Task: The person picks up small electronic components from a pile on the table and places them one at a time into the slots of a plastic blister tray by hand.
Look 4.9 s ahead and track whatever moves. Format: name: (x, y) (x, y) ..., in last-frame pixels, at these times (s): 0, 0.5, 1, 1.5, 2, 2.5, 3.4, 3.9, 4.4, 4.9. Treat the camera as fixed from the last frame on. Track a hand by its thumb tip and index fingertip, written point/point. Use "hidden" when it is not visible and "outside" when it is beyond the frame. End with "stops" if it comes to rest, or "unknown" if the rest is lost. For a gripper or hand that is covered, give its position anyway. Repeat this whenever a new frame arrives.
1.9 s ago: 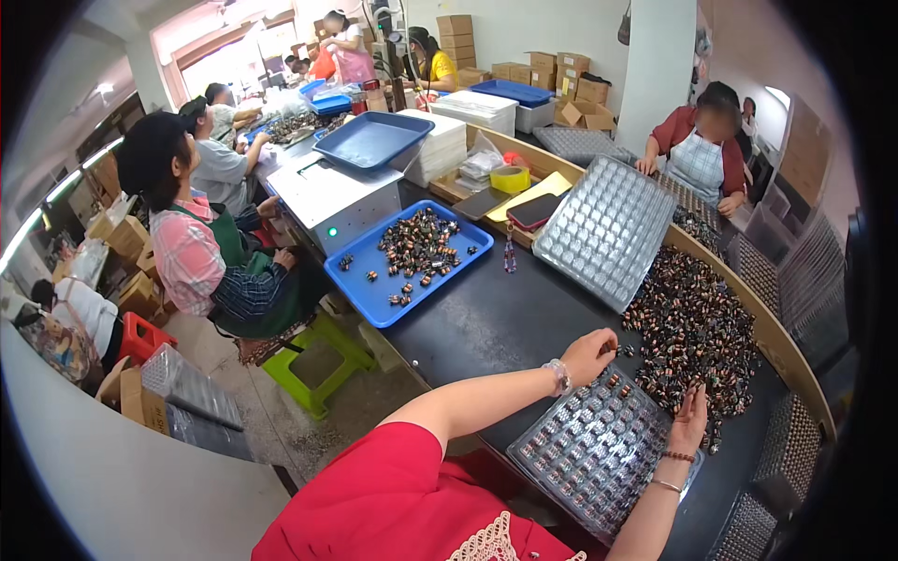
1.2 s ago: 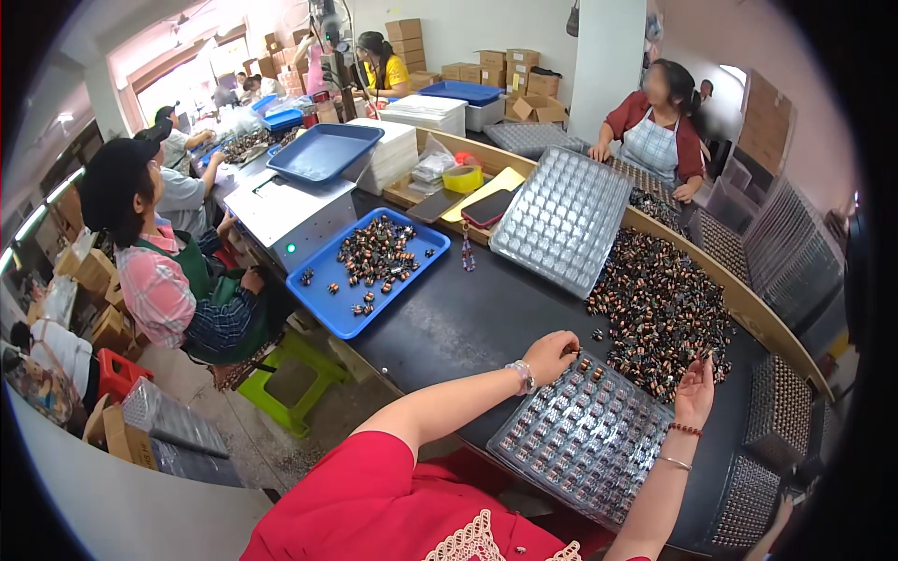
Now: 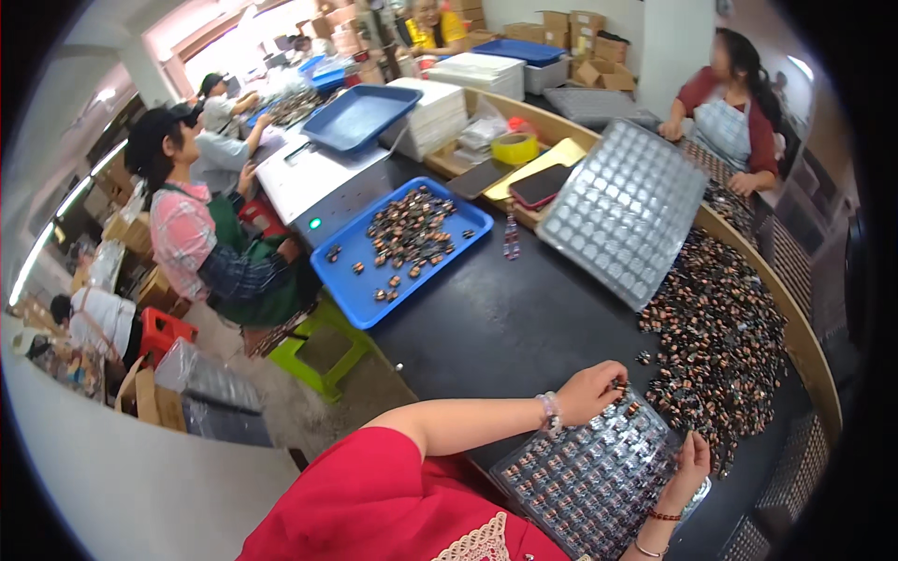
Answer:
small copper coil component: (620, 384) (615, 384) (614, 384) (622, 371) (620, 375) (618, 383) (628, 361) (626, 378) stops
small copper coil component: (688, 435) (711, 437) (720, 442) (690, 452) (677, 461) (670, 458) (692, 440) (659, 437) (666, 440) (669, 440)
left hand: (618, 393)/(621, 381) (614, 390)/(615, 379) (615, 387)/(616, 376) (617, 378)/(619, 367) (616, 380)/(617, 371) (613, 385)/(614, 377) (618, 364)/(620, 357) (618, 380)/(620, 373) stops
right hand: (691, 437)/(692, 431) (715, 443)/(716, 435) (728, 449)/(728, 438) (696, 455)/(696, 448) (682, 466)/(681, 459) (674, 462)/(672, 457) (683, 448)/(691, 435) (652, 444)/(661, 432) (658, 448)/(668, 435) (658, 448)/(667, 436)

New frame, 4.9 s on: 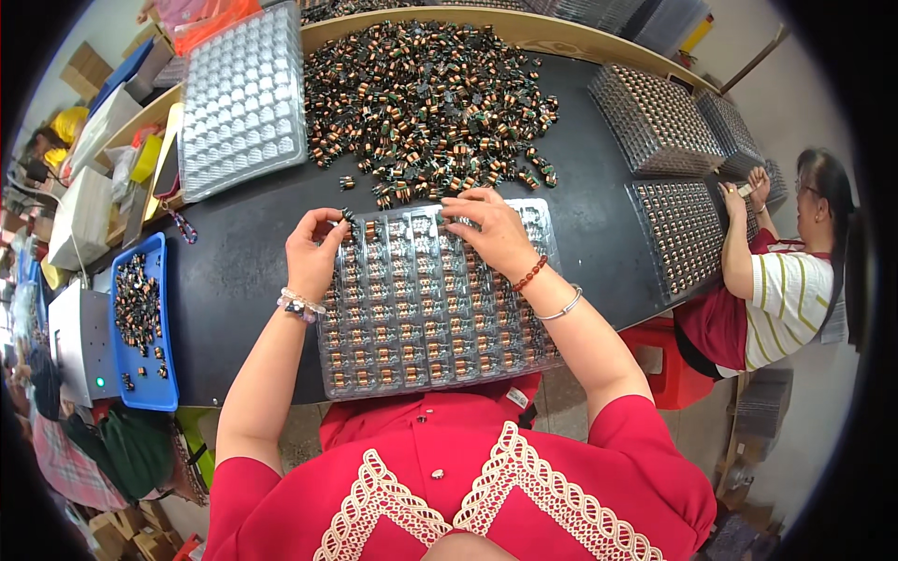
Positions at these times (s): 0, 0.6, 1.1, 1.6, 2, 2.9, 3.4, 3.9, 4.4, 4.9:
small copper coil component: (347, 215) (349, 217) (349, 215) (348, 219) (387, 230) (379, 232) stops
small copper coil component: hidden hidden hidden (481, 179) (489, 187) (435, 199) (418, 202) (413, 238) (430, 235) (396, 223)
small copper coil component: hidden hidden hidden hidden hidden hidden (355, 167) (374, 219) (382, 222) (352, 224)
left hand: (344, 224)/(341, 217) (347, 227)/(342, 219) (350, 227)/(346, 218) (350, 227)/(346, 219) (386, 232)/(386, 223) (374, 194)/(373, 188) (360, 179)/(358, 165) (376, 222)/(370, 213) (381, 225)/(373, 218) (354, 230)/(350, 222)
right hand: (452, 228)/(447, 212) (451, 227)/(453, 224) (476, 178)/(469, 159) (487, 181)/(487, 178) (489, 185)/(490, 177) (442, 199)/(436, 196) (458, 189)/(450, 181) (442, 224)/(442, 214) (459, 223)/(459, 204) (431, 224)/(430, 207)

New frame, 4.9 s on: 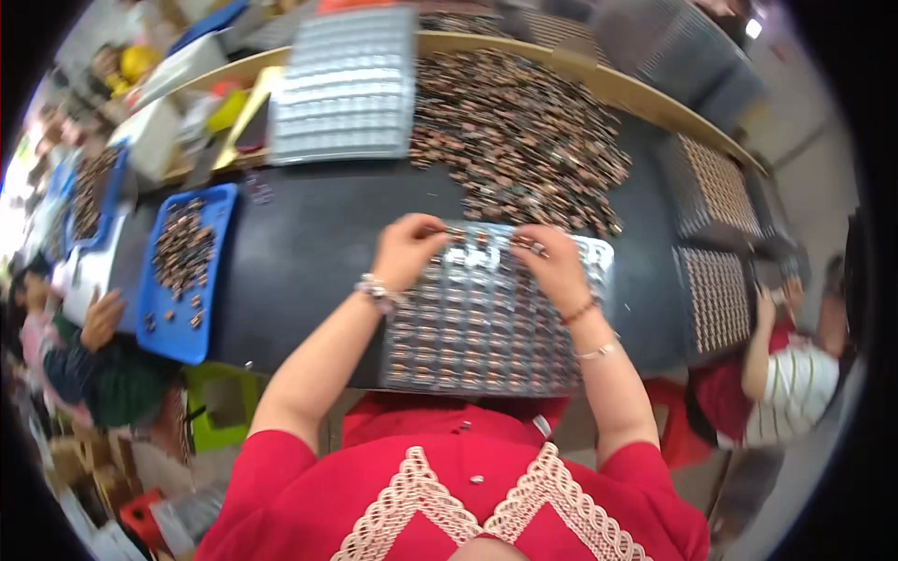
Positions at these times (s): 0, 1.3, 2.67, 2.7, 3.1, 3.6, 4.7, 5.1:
small copper coil component: (449, 233) (454, 241) (461, 242) (463, 243) (463, 247) (465, 248) (425, 218) (386, 242)
small copper coil component: hidden hidden hidden hidden (522, 218) (526, 140) (532, 250) (540, 242)
left hand: (450, 239)/(448, 230) (453, 246)/(452, 237) (459, 244)/(455, 236) (460, 245)/(457, 237) (462, 250)/(459, 242) (462, 253)/(459, 245) (427, 219)/(424, 212) (386, 245)/(379, 240)
right hand: (521, 252)/(524, 237) (522, 263)/(518, 255) (526, 229)/(526, 213) (526, 226)/(529, 205) (521, 229)/(525, 213) (523, 149)/(524, 140) (532, 255)/(540, 246) (542, 237)/(546, 234)

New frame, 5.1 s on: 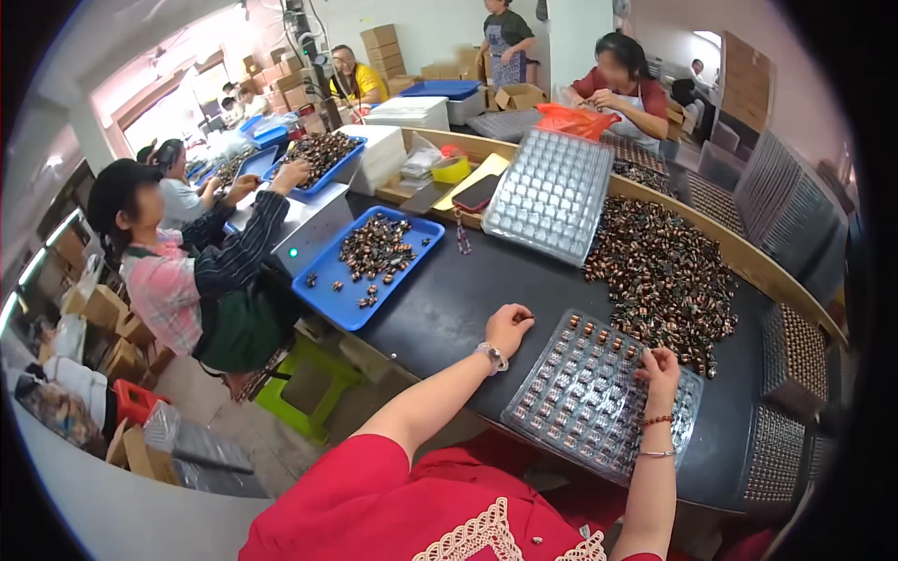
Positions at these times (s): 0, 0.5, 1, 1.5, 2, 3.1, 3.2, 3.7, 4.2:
small copper coil component: (532, 320) (531, 314) (535, 322) (555, 332) (564, 332) hidden hidden hidden hidden
left hand: (531, 321)/(527, 316) (530, 316)/(526, 313) (532, 325)/(528, 321) (549, 332)/(550, 323) (558, 336)/(561, 330) (562, 356)/(563, 347) (563, 350)/(563, 345) (647, 308)/(649, 284) (624, 318)/(627, 310)
right hand: (648, 352)/(651, 351) (650, 354)/(650, 351) (663, 356)/(657, 354) (647, 358)/(642, 353) (641, 358)/(639, 352) (654, 361)/(652, 358) (654, 362)/(652, 358) (653, 371)/(651, 368) (657, 365)/(655, 360)

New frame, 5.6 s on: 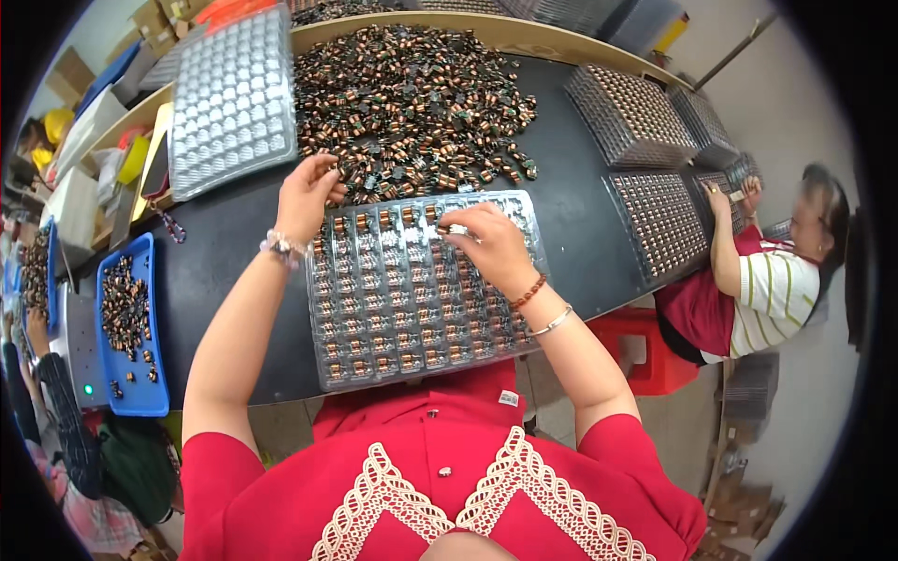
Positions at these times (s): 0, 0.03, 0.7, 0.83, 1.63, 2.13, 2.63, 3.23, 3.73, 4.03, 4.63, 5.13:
small copper coil component: (337, 170) (345, 172) (357, 218) (352, 220) (348, 244) (340, 246) hidden hidden hidden hidden hidden hidden
small copper coil component: hidden hidden hidden (439, 185) (433, 204) (424, 209) (428, 219) (427, 218) (442, 214) (415, 209) (431, 211) (429, 215)
small copper coil component: hidden hidden hidden hidden hidden (307, 179) (368, 227) (361, 240) stops
small copper coil component: hidden hidden hidden hidden hidden hidden hidden hidden (363, 167) (330, 155) (364, 199) (383, 232)
left hand: (333, 169)/(335, 157) (338, 176)/(341, 163) (357, 226)/(359, 207) (350, 227)/(352, 205) (339, 248)/(345, 243) (301, 198)/(307, 172) (365, 232)/(363, 223) (362, 244)/(359, 238) (361, 181)/(364, 164) (327, 178)/(336, 158) (367, 206)/(367, 192) (385, 242)/(383, 235)
right hand: (453, 235)/(448, 219) (453, 235)/(447, 221) (445, 227)/(444, 214) (442, 194)/(439, 181) (429, 203)/(428, 198) (427, 215)/(427, 203) (433, 225)/(433, 214) (437, 221)/(431, 209) (446, 223)/(447, 209) (423, 226)/(419, 203) (443, 223)/(442, 218) (435, 225)/(437, 219)

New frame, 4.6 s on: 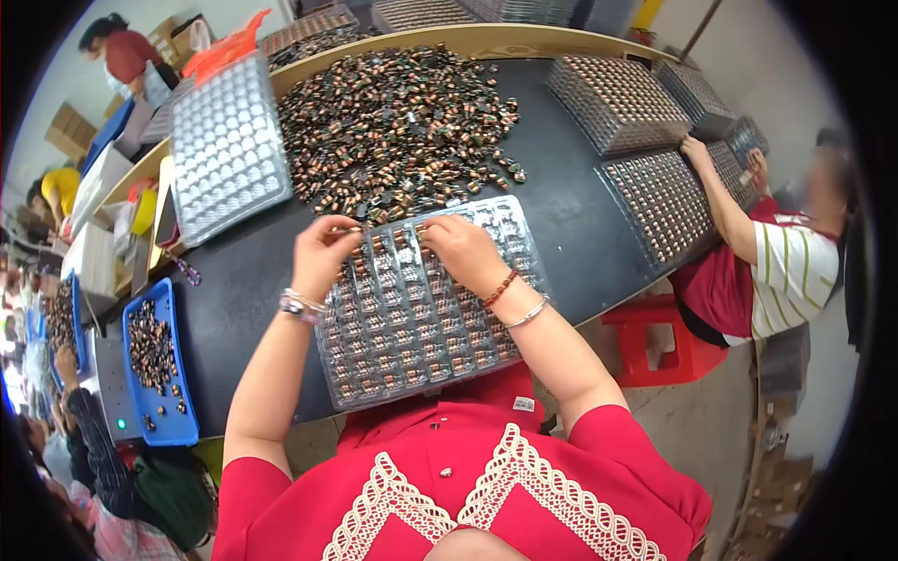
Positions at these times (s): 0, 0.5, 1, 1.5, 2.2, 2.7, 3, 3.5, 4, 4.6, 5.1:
small copper coil component: (421, 233) (416, 237) (394, 252) (376, 261) stops
small copper coil component: (356, 230) (377, 259) (378, 259) (354, 268) stops
small copper coil component: hidden hidden hidden (311, 222) (319, 201) (342, 215) (343, 230) (337, 250) (309, 266) (329, 299) (328, 291)
small copper coil component: hidden hidden hidden (410, 193) (418, 183) (441, 228) (446, 232) (435, 246) (418, 242) (423, 253) (423, 246)
left hand: (358, 237)/(357, 224) (381, 268)/(378, 262) (383, 270)/(380, 266) (316, 231)/(315, 221) (323, 206)/(320, 202) (339, 226)/(342, 211) (339, 235)/(344, 228) (339, 262)/(335, 244) (314, 276)/(309, 260) (326, 305)/(326, 293) (324, 296)/(325, 287)
right hand: (432, 243)/(431, 238) (424, 246)/(424, 240) (405, 265)/(408, 259) (416, 204)/(411, 193) (419, 195)/(415, 181) (444, 232)/(440, 221) (451, 228)/(443, 221) (442, 253)/(435, 240) (429, 256)/(425, 248) stops

